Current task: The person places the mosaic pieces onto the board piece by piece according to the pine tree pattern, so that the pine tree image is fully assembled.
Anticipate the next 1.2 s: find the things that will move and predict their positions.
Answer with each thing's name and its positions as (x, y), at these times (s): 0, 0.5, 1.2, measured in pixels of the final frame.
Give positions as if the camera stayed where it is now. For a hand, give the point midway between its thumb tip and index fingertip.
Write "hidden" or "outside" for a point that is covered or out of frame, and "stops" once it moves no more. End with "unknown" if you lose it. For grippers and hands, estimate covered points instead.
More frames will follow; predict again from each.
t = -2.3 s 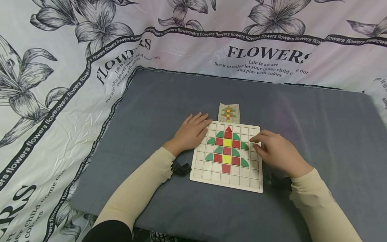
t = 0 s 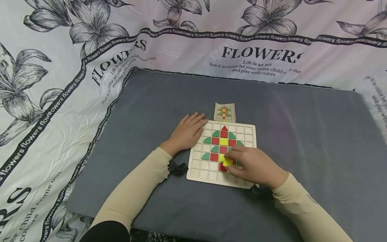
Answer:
yellow square mosaic tile: (227, 162) (221, 177) (223, 177)
right hand: (229, 164) (224, 178) (225, 180)

